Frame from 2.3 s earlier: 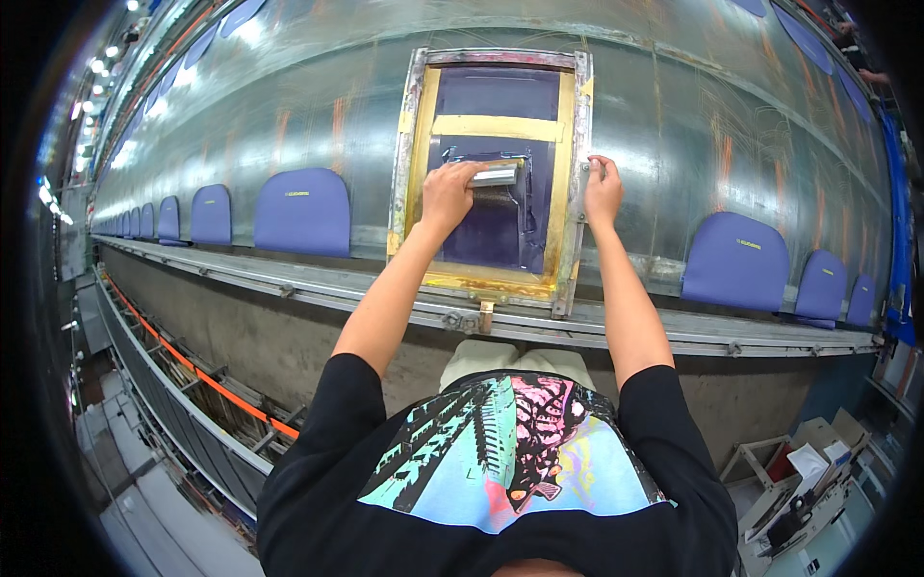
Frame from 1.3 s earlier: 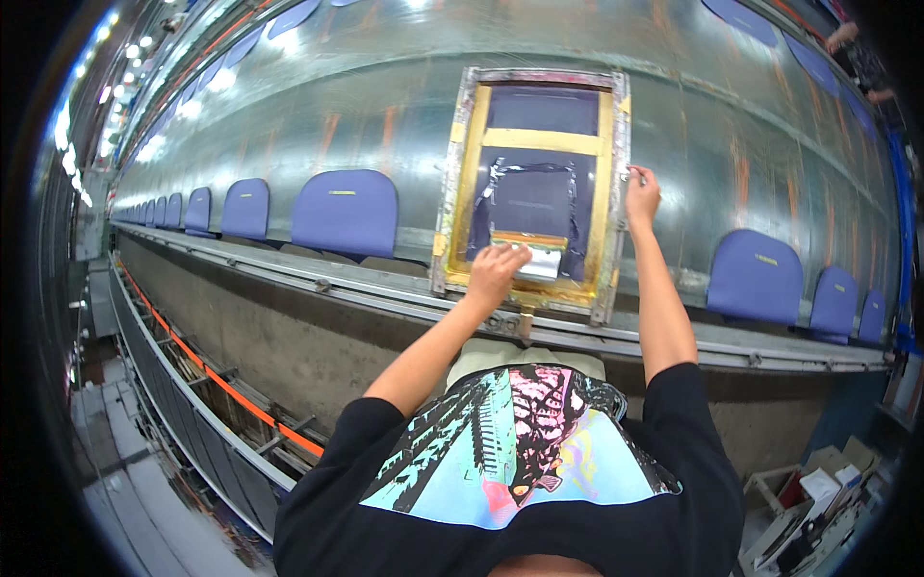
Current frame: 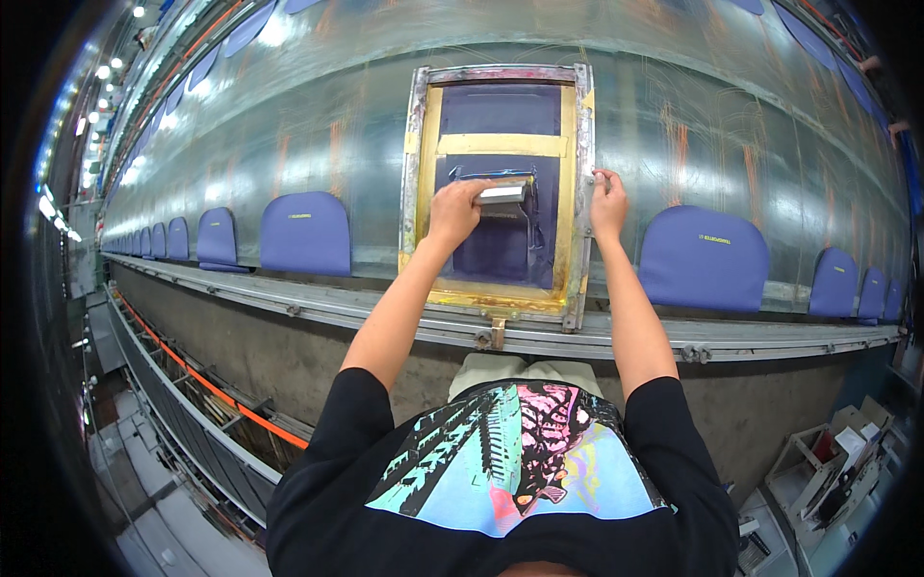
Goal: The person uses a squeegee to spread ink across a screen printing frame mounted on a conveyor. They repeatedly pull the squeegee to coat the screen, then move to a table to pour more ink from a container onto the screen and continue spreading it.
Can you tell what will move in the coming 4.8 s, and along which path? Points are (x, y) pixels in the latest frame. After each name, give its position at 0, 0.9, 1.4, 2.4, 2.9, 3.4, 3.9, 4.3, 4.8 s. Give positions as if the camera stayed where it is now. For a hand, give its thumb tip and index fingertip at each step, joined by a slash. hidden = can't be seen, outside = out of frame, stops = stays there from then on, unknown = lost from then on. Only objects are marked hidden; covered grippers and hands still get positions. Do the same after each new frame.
screen printing frame with yellow tape: (498, 193) (501, 187) (353, 191) (319, 194) (319, 197) (317, 189) (228, 208) (233, 208) (237, 200)
metal-handled squeegee: (495, 193) (495, 256) (364, 260) (306, 199) (307, 194) (302, 252) (234, 253) (232, 258) (227, 213)
left hand: (474, 202)/(491, 186) (480, 268)/(497, 254) (355, 279)/(365, 256) (299, 208)/(306, 196) (297, 201)/(305, 190) (296, 268)/(299, 251) (228, 263)/(231, 253) (227, 271)/(229, 258) (218, 218)/(222, 208)
right hand: (600, 174)/(597, 174) (604, 165)/(604, 164) (441, 154)/(443, 153) (380, 165)/(385, 164) (379, 168)/(385, 167) (368, 145)/(374, 143) (261, 182)/(267, 179) (260, 190)/(264, 188) (262, 183)/(269, 183)

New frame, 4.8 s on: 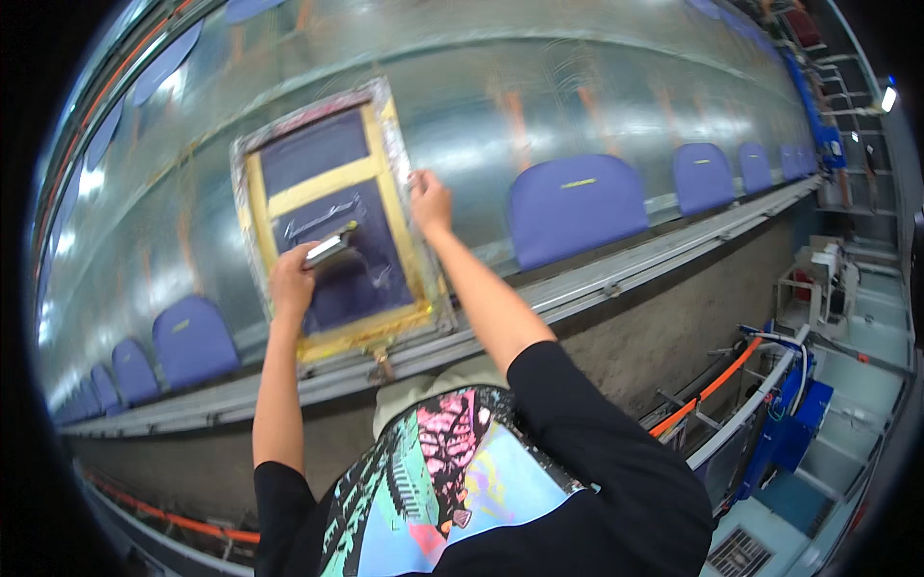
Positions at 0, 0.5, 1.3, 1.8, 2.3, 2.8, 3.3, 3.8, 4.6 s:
screen printing frame with yellow tape: (338, 224) (340, 226) (329, 233) (333, 243) (341, 239) (341, 238) (340, 242) (313, 242) (328, 239)
metal-handled squeegee: (326, 248) (344, 275) (362, 316) (364, 316) (352, 304) (353, 298) (351, 290) (358, 324) (335, 290)
left hand: (304, 266)/(314, 243) (331, 292)/(342, 273) (356, 338)/(360, 316) (359, 337)/(361, 313) (341, 320)/(352, 300) (338, 302)/(348, 286) (341, 301)/(350, 283) (354, 346)/(354, 318) (320, 307)/(333, 287)

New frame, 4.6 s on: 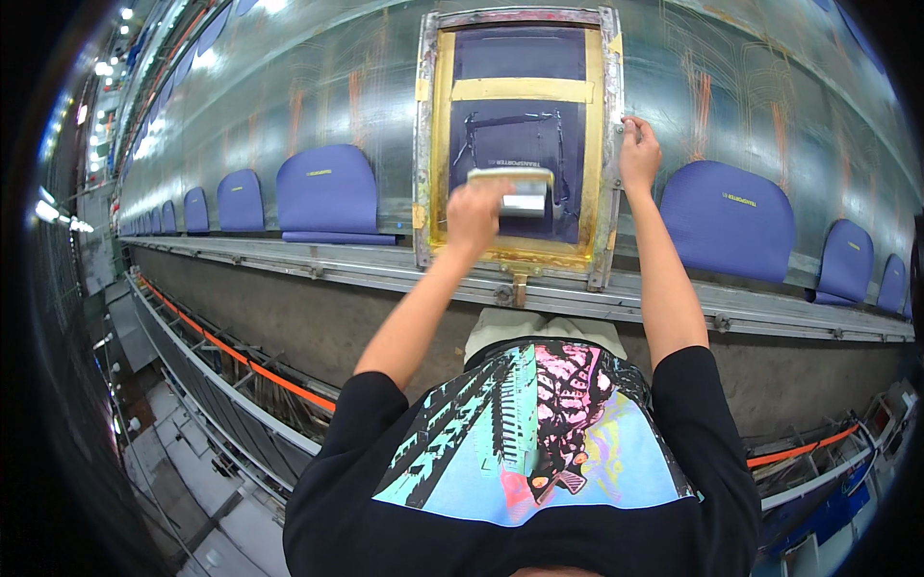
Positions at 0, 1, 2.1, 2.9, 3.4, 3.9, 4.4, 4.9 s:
screen printing frame with yellow tape: (520, 144) (516, 142) (520, 143) (515, 139) (516, 140) (348, 144) (339, 150) (337, 149)
metal-handled squeegee: (511, 193) (510, 205) (512, 255) (513, 182) (511, 215) (359, 218) (326, 239) (322, 155)
left hand: (490, 203)/(511, 190) (496, 214)/(514, 199) (493, 270)/(513, 253) (493, 186)/(513, 176) (495, 223)/(511, 211) (353, 237)/(362, 217) (316, 250)/(324, 236) (312, 169)/(321, 155)
right hand: (629, 123)/(626, 121) (629, 118)/(626, 118) (633, 120)/(629, 118) (632, 121)/(627, 121) (634, 113)/(631, 111) (450, 100)/(451, 98) (410, 108)/(415, 105) (408, 112)/(412, 111)

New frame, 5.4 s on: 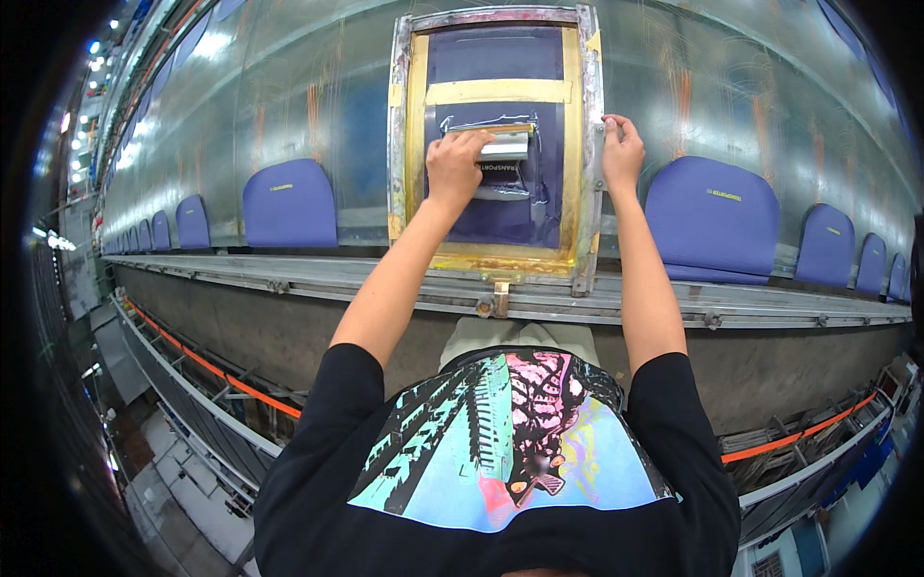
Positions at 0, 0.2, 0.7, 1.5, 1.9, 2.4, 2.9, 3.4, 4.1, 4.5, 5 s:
screen printing frame with yellow tape: (497, 146) (501, 144) (375, 141) (301, 161) (306, 159) (302, 154) (305, 159) (313, 173) (319, 150) (321, 167) (322, 178)
metal-handled squeegee: (492, 144) (495, 202) (382, 222) (294, 237) (298, 170) (298, 197) (309, 212) (305, 247) (290, 253) (306, 246) (317, 241)
left hand: (472, 156)/(492, 143) (475, 205)/(496, 191) (368, 242)/(380, 221) (279, 259)/(286, 241) (273, 189)/(282, 171) (276, 206)/(287, 189) (290, 220)/(299, 209) (289, 255)/(294, 238) (284, 257)/(289, 240) (292, 264)/(298, 242) (314, 255)/(316, 246)
right hand: (611, 119)/(608, 119) (616, 118)/(613, 117) (491, 91)/(490, 90) (357, 125)/(359, 124) (358, 125)/(361, 124) (358, 125)/(361, 124) (371, 126)/(377, 124) (348, 152)/(352, 145) (343, 151)/(346, 145) (346, 157)/(349, 149) (400, 112)/(406, 107)

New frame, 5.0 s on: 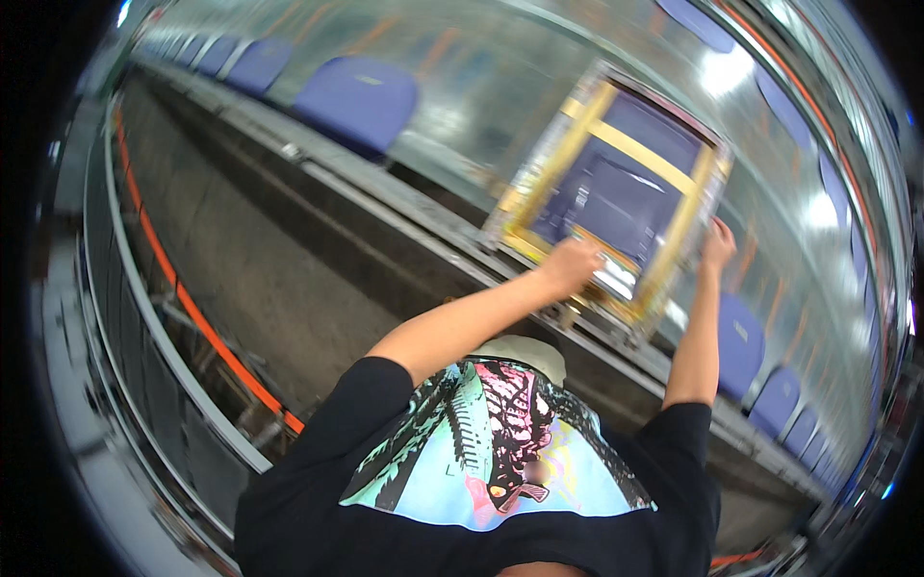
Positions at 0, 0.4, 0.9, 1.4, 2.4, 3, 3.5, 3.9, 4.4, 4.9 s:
screen printing frame with yellow tape: (614, 199) (546, 131) (417, 102) (426, 109) (426, 108) (407, 85) (365, 62) (377, 71) stops
metal-handled squeegee: (605, 264) (529, 219) (382, 151) (364, 173) (418, 101) (374, 139) (320, 122) (328, 104) (329, 104) (342, 96)
left hand: (582, 271)/(596, 266) (500, 224)/(524, 212) (356, 158)/(375, 143) (345, 173)/(365, 164) (399, 103)/(417, 98) (353, 151)/(373, 135) (301, 137)/(320, 120) (311, 110)/(329, 102) (320, 100)/(335, 94) (327, 97)/(344, 90)
right hand: (709, 221)/(708, 217) (682, 153)/(677, 149) (510, 103)/(511, 102) (519, 118)/(520, 118) (518, 121)/(519, 122) (511, 91)/(515, 92) (467, 74)/(470, 75) (470, 77)/(474, 78) stops

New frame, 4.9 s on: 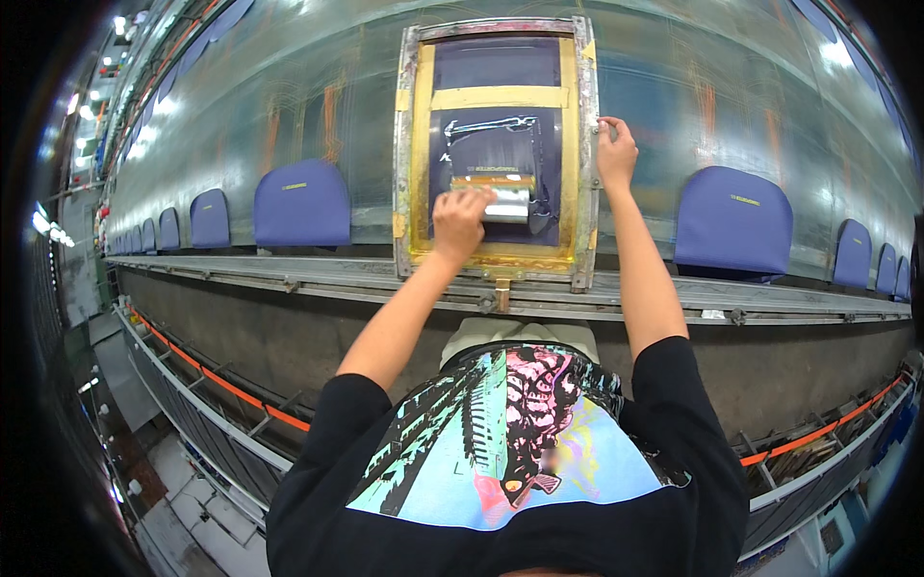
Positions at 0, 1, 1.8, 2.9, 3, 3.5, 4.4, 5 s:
screen printing frame with yellow tape: (497, 151) (313, 172) (318, 165) (305, 177) (308, 174) (322, 173) (319, 170) (298, 173)
metal-handled squeegee: (492, 199) (307, 246) (309, 214) (315, 234) (316, 231) (313, 258) (308, 164) (308, 232)
left hand: (473, 207)/(491, 193) (300, 261)/(304, 244) (295, 226)/(304, 213) (311, 247)/(313, 229) (311, 246)/(315, 228) (304, 268)/(312, 255) (296, 174)/(305, 164) (302, 248)/(305, 232)
right hand: (602, 122)/(601, 121) (376, 127)/(381, 125) (379, 130)/(385, 129) (373, 126)/(378, 124) (376, 133)/(380, 131) (385, 134)/(390, 132) (381, 133)/(388, 132) (362, 116)/(369, 114)

